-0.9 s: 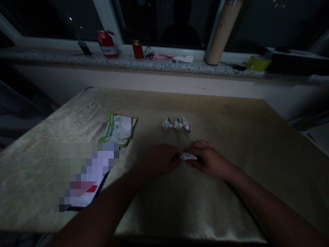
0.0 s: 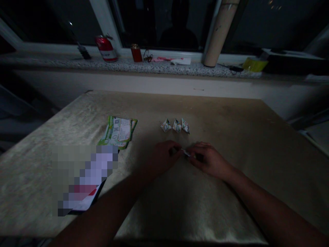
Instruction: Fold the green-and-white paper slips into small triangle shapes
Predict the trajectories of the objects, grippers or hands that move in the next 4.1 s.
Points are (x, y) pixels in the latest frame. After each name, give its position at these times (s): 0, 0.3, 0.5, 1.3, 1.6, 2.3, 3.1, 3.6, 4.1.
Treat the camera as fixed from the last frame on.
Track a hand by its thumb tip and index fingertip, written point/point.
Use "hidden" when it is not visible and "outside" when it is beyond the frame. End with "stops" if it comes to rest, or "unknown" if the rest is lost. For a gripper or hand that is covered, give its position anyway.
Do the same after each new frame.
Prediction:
folded green-and-white paper slip: (186, 152) (185, 146) (185, 144) (185, 145) (185, 146) (187, 147) (190, 156) (189, 152) (188, 150)
left hand: (182, 151)/(181, 150) (181, 146)/(181, 143) (182, 145)/(183, 139) (185, 149)/(187, 138) (186, 150)/(187, 138) (186, 150)/(187, 144) (189, 152)/(186, 161) (186, 147)/(188, 147) (184, 150)/(184, 146)
right hand: (189, 159)/(186, 157) (188, 152)/(188, 148) (188, 151)/(188, 148) (187, 152)/(186, 146) (186, 153)/(185, 146) (188, 153)/(188, 157) (191, 153)/(194, 162) (194, 155)/(189, 154) (190, 156)/(190, 156)

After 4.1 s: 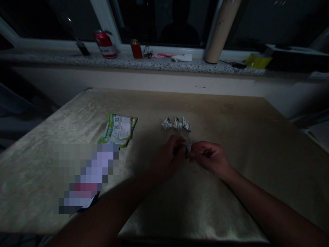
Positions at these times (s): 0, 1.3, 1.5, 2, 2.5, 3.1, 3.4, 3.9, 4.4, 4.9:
folded green-and-white paper slip: (189, 149) (191, 153) (192, 152) (191, 154) (192, 152) (192, 152) (192, 152) (196, 156) (196, 158) (196, 162)
left hand: (185, 148)/(185, 144) (192, 162)/(187, 161) (193, 162)/(187, 162) (191, 163)/(187, 163) (192, 162)/(186, 164) (191, 160)/(185, 161) (190, 159)/(188, 152) (191, 155)/(191, 152) (192, 158)/(191, 154) (193, 161)/(194, 156)

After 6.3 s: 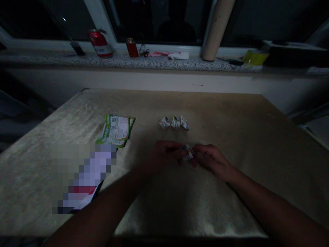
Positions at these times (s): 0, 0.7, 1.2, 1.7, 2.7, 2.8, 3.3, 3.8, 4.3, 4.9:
folded green-and-white paper slip: (187, 153) (185, 149) (185, 151) (183, 152) (184, 149) (184, 150) (180, 149) (183, 145) (183, 147) (184, 152)
left hand: (187, 154)/(188, 155) (187, 152)/(187, 152) (189, 155)/(188, 157) (190, 158)/(186, 159) (189, 153)/(187, 157) (188, 153)/(187, 157) (186, 153)/(184, 147) (187, 153)/(184, 151) (187, 152)/(184, 155) (190, 157)/(186, 160)
right hand: (198, 155)/(196, 166) (192, 154)/(195, 163) (196, 153)/(195, 167) (191, 158)/(194, 168) (193, 154)/(191, 164) (192, 154)/(188, 165) (189, 154)/(188, 164) (191, 151)/(195, 160) (191, 151)/(196, 161) (190, 157)/(196, 167)

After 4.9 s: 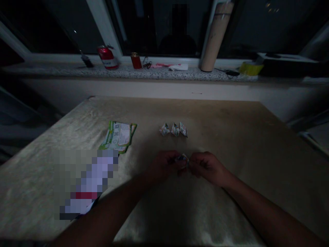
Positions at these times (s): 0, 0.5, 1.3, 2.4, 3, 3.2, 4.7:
folded green-and-white paper slip: (182, 159) (184, 161) (182, 159) (184, 169) (187, 182) (189, 184) (190, 180)
left hand: (188, 164)/(184, 167) (189, 165)/(185, 168) (187, 163)/(185, 166) (190, 174)/(187, 177) (192, 175)/(187, 183) (191, 177)/(184, 188) (191, 170)/(184, 182)
right hand: (188, 164)/(194, 174) (189, 166)/(193, 176) (188, 164)/(193, 173) (192, 183)/(205, 182) (192, 182)/(201, 187) (194, 182)/(202, 187) (195, 176)/(203, 183)

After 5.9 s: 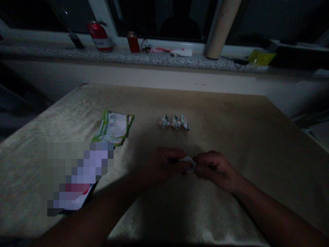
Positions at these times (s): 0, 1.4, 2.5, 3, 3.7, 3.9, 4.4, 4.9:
folded green-and-white paper slip: (189, 163) (187, 167) (186, 168) (187, 166) (188, 166) (189, 168) (189, 170) (188, 167)
left hand: (193, 166)/(188, 173) (192, 174)/(188, 177) (190, 168)/(189, 176) (191, 167)/(189, 174) (193, 168)/(188, 172) (195, 170)/(189, 175) (192, 164)/(190, 170) (191, 159)/(188, 164)
right hand: (194, 170)/(199, 180) (197, 179)/(191, 191) (195, 179)/(188, 186) (195, 177)/(188, 185) (193, 174)/(190, 184) (193, 177)/(192, 185) (194, 174)/(208, 182) (192, 165)/(201, 176)

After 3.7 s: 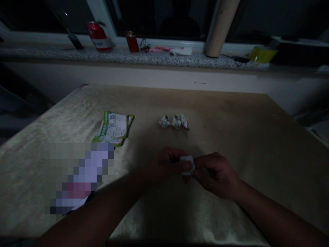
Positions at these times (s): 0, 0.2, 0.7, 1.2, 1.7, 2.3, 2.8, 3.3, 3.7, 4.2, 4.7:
folded green-and-white paper slip: (188, 165) (189, 167) (189, 170) (188, 166) (189, 163) (187, 167) (187, 169) (190, 161) (190, 152) (193, 164) (192, 162)
left hand: (193, 168)/(188, 171) (195, 170)/(189, 175) (191, 164)/(190, 169) (191, 158)/(188, 164) (191, 162)/(181, 177) (189, 160)/(178, 177) (190, 159)/(179, 172) (191, 158)/(185, 173) (189, 158)/(183, 161) (189, 171)/(184, 170) (191, 167)/(184, 170)
right hand: (193, 174)/(190, 184) (193, 177)/(193, 184) (194, 174)/(208, 182) (192, 165)/(201, 176) (193, 163)/(201, 176) (190, 170)/(203, 180) (188, 172)/(200, 182) (190, 165)/(195, 179) (193, 159)/(195, 171) (192, 169)/(190, 166) (192, 162)/(192, 165)

